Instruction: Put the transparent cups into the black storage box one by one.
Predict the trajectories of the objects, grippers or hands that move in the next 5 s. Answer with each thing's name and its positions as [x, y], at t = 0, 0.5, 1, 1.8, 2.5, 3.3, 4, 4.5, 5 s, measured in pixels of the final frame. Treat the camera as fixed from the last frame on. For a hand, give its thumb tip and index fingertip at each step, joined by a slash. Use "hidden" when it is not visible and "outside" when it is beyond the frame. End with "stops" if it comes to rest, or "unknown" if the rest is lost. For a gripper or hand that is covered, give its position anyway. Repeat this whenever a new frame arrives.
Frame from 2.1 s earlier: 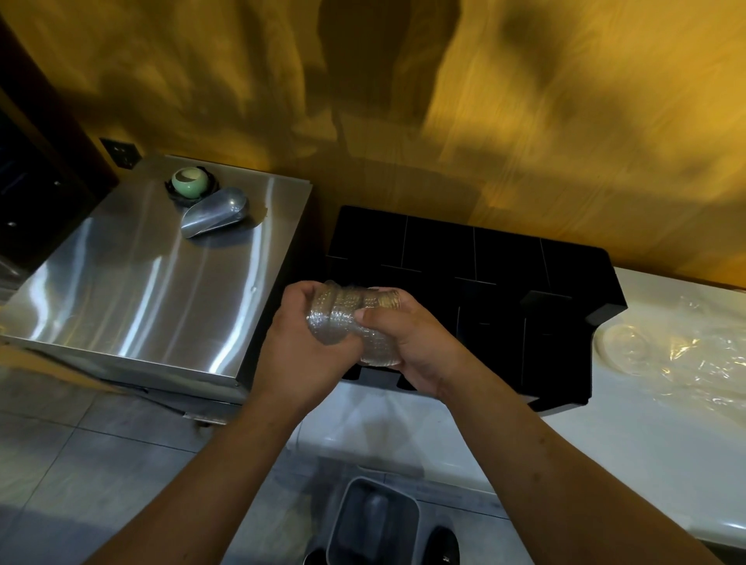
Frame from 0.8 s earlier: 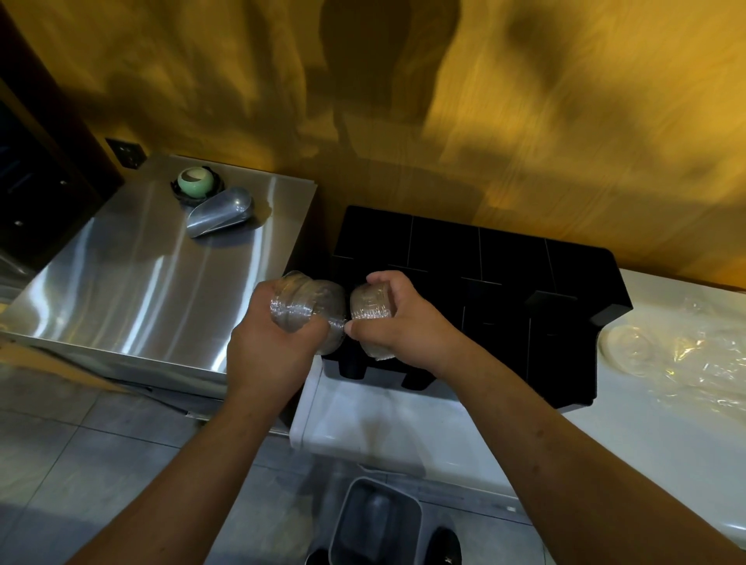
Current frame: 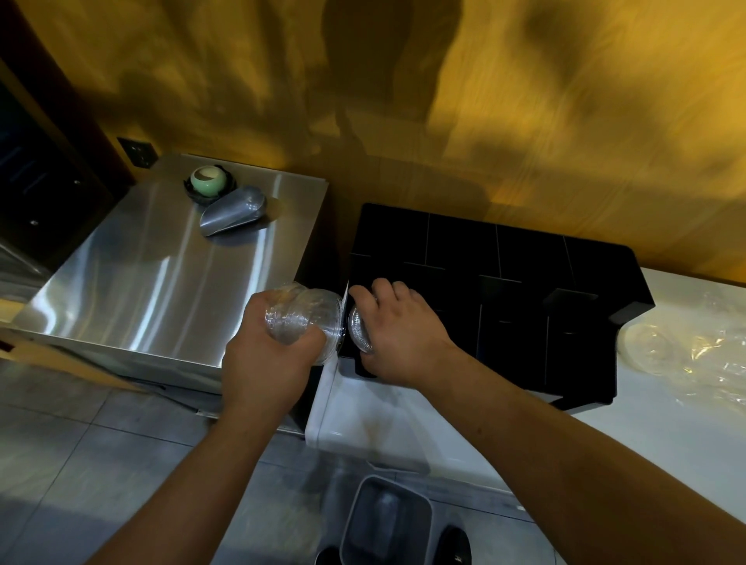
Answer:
stack of clear plastic cups: [364, 328] [362, 334] [365, 348] hidden hidden hidden [374, 344] stops
stack of clear plastic cups: [319, 320] [319, 318] [329, 318] [459, 322] [456, 320] [420, 351] hidden hidden hidden
stack of clear plastic cups: [286, 312] [285, 310] [298, 309] [437, 323] [412, 317] [399, 316] [489, 332] [521, 338] [509, 345]
left hand: [313, 331]/[289, 292] [315, 329]/[288, 291] [331, 328]/[307, 288] [492, 352]/[456, 288] [421, 319]/[416, 287] [411, 317]/[399, 284] [524, 340]/[509, 296] [552, 347]/[532, 310] [530, 345]/[511, 329]
right hand: [366, 352]/[360, 288] [366, 354]/[364, 300] [374, 345]/[372, 316] [458, 314]/[454, 302] [447, 341]/[467, 289] [429, 363]/[432, 306] [492, 383]/[515, 294] [527, 377]/[554, 300] [516, 382]/[530, 305]

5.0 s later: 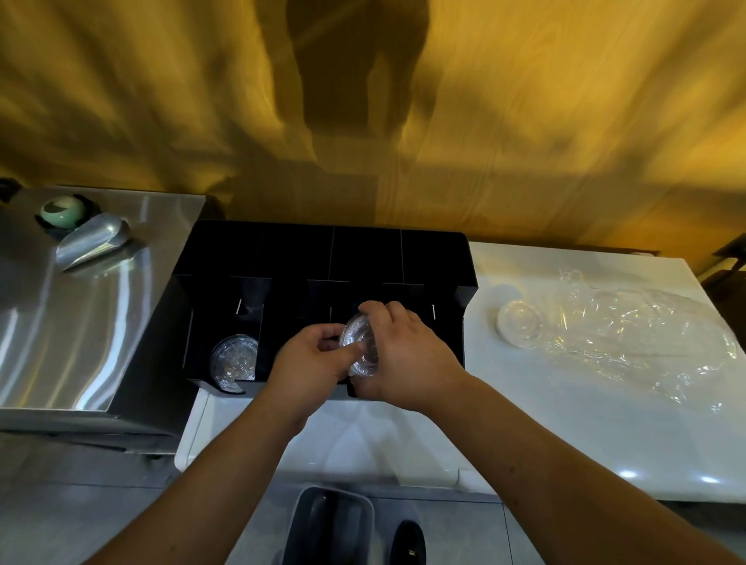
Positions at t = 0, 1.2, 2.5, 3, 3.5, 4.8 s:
stack of clear plastic cups: [360, 344] [349, 351] [353, 361] stops
whitish translucent plastic cup: [521, 324] [521, 324] [521, 324] [517, 322] [513, 320] [488, 354]
left hand: [359, 343]/[351, 328] [347, 354]/[329, 328] [547, 387]/[528, 345] [527, 370]/[494, 331] [523, 369]/[487, 334] [494, 358]/[480, 327]
right hand: [352, 380]/[363, 302] [346, 376]/[362, 303] [532, 370]/[538, 324] [504, 351]/[511, 292] [507, 346]/[509, 298] [471, 385]/[493, 305]

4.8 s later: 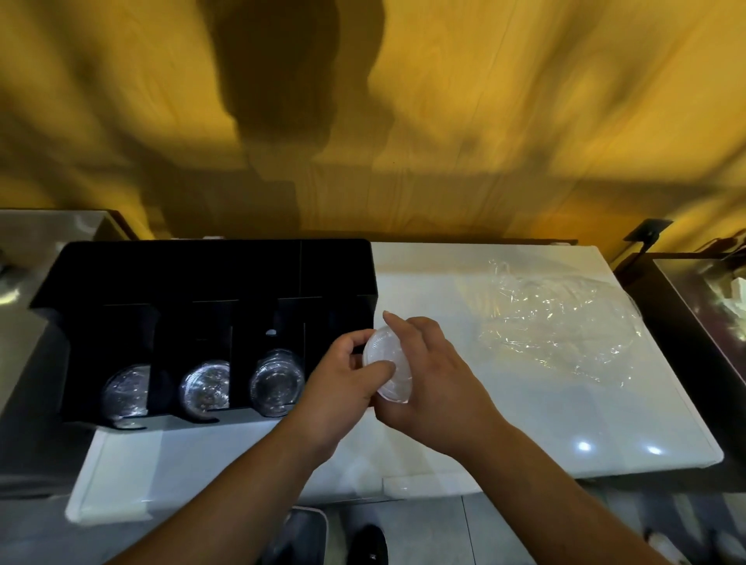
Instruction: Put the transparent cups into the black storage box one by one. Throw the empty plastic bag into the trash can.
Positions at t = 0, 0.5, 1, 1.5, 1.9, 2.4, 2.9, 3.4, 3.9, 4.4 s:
whitish translucent plastic cup: [388, 363] [331, 361] [327, 362] [330, 361] [333, 362] [342, 376] stops
left hand: [389, 368]/[380, 336] [331, 363]/[318, 337] [327, 364]/[311, 339] [331, 365]/[311, 341] [324, 382]/[308, 347] [346, 409]/[335, 362] [449, 466]/[445, 382] [533, 387]/[508, 319] [558, 345]/[505, 289] [515, 320]/[507, 293]
right hand: [366, 398]/[387, 313] [310, 399]/[330, 316] [316, 402]/[327, 325] [326, 398]/[333, 327] [333, 400]/[350, 349] [347, 423]/[356, 371] [439, 454]/[470, 380] [557, 396]/[583, 335] [574, 339]/[594, 284] [564, 346]/[574, 294]

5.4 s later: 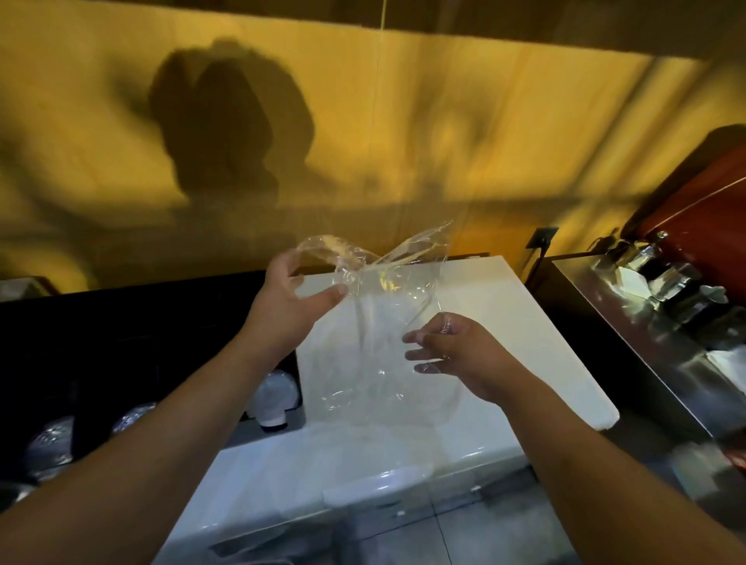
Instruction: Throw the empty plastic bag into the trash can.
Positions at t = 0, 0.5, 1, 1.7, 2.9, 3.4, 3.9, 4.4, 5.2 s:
empty clear plastic bag: [379, 326] [400, 338] [438, 341] [426, 299] [424, 279] [438, 300] [442, 314] [449, 312] [459, 324]
left hand: [347, 292]/[303, 257] [339, 315]/[337, 328] [356, 320]/[377, 318] [365, 282]/[383, 306] [436, 307]/[431, 312] [439, 328]/[427, 317] [414, 319]/[418, 329] [420, 314]/[421, 305] [447, 319]/[437, 306]
right hand: [415, 336]/[420, 341] [450, 330]/[456, 334] [501, 330]/[493, 322] [501, 314]/[480, 313] [496, 318]/[487, 299] [486, 312]/[470, 315] [475, 312]/[470, 316] [489, 318]/[497, 310] [507, 325]/[482, 314]

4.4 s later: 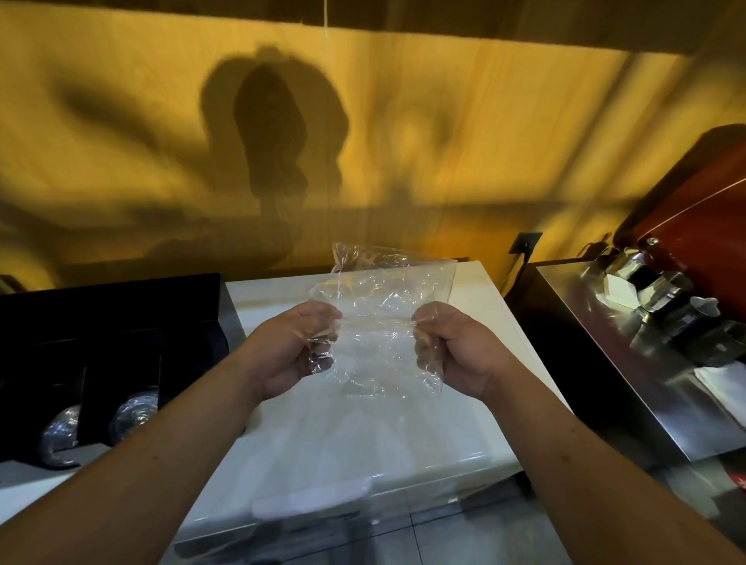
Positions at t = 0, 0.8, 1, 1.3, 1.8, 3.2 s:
empty clear plastic bag: [379, 323] [398, 335] [406, 320] [397, 326] [349, 370] outside
left hand: [338, 326]/[342, 316] [380, 330]/[372, 316] [383, 319]/[372, 320] [373, 323]/[361, 320] [324, 354]/[316, 359] outside
right hand: [418, 331]/[419, 324] [437, 339]/[414, 326] [425, 334]/[430, 300] [416, 316]/[423, 318] [366, 357]/[360, 353] outside

